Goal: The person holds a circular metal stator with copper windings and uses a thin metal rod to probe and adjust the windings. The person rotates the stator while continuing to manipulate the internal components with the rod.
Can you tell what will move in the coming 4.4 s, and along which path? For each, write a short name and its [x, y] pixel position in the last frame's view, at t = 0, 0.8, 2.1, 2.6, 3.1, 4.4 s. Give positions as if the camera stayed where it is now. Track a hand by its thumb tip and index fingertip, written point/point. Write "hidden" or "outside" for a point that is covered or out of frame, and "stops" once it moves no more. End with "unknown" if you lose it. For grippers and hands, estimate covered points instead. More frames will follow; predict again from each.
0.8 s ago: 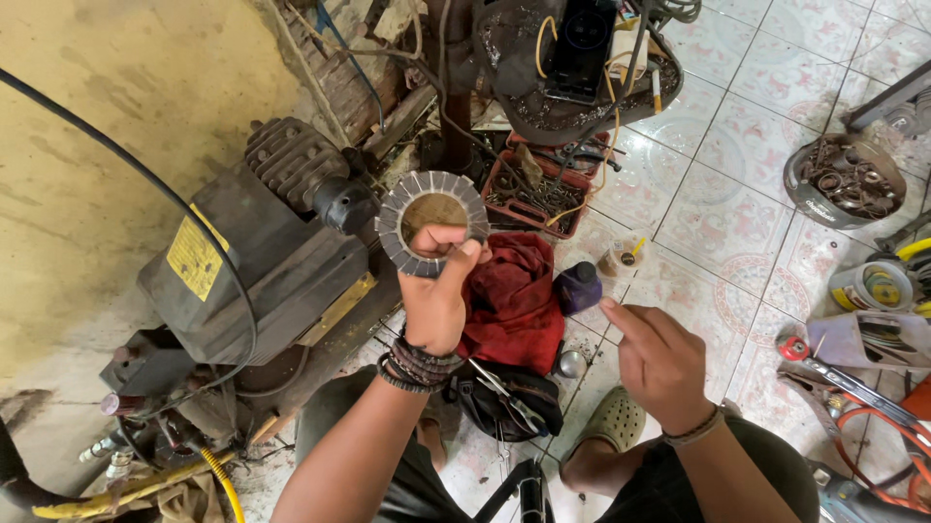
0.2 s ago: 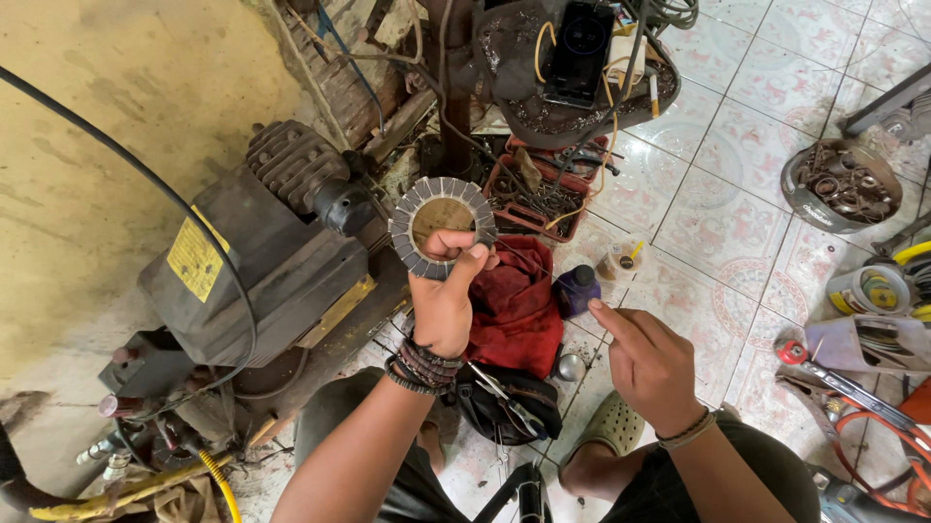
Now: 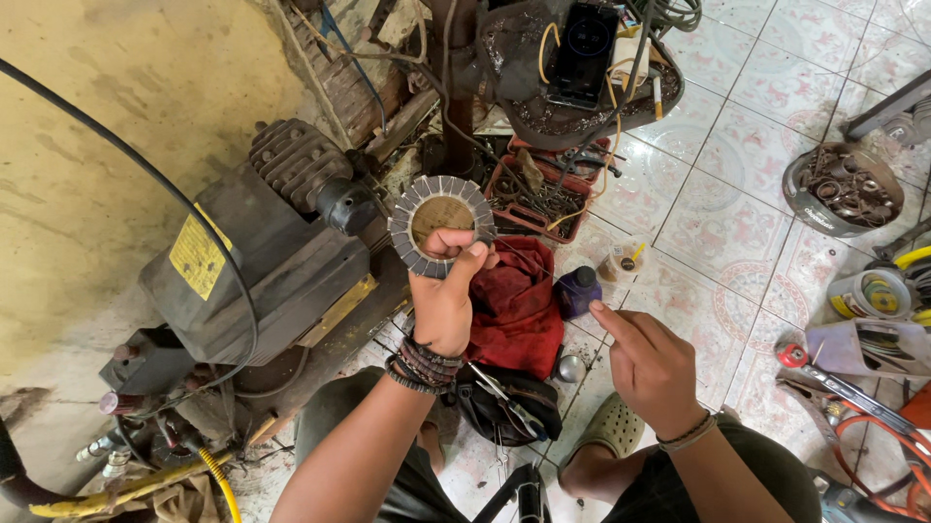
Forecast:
circular metal stator ring: [441, 227] [450, 233] [459, 241] [475, 248] [431, 222] [459, 233]
thin metal rod: [547, 278] [546, 278] [548, 281] [545, 279] [572, 282] [546, 277]
left hand: [482, 246]/[475, 241] [491, 250]/[487, 246] [500, 258]/[492, 250] [519, 269]/[509, 260] [473, 241]/[463, 234] [497, 253]/[491, 246]
right hand: [624, 328]/[594, 305] [625, 327]/[591, 304] [613, 326]/[582, 300] [609, 330]/[580, 304] [642, 326]/[613, 299] [614, 328]/[583, 299]

